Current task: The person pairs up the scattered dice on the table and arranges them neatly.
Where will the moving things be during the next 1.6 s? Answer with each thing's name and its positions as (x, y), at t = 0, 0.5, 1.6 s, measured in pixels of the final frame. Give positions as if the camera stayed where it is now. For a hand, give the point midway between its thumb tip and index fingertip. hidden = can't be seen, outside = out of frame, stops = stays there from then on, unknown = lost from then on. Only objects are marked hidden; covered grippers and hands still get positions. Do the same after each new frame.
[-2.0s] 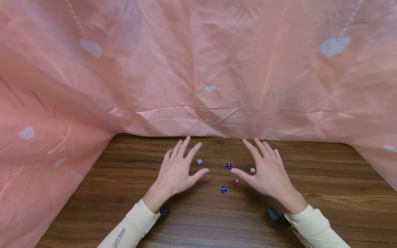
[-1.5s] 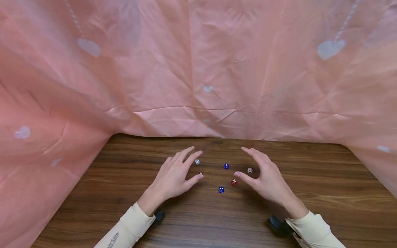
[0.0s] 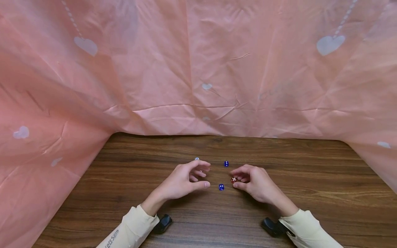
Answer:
red die: (234, 180) (235, 185) (235, 204)
right hand: (235, 180) (236, 186) (236, 206)

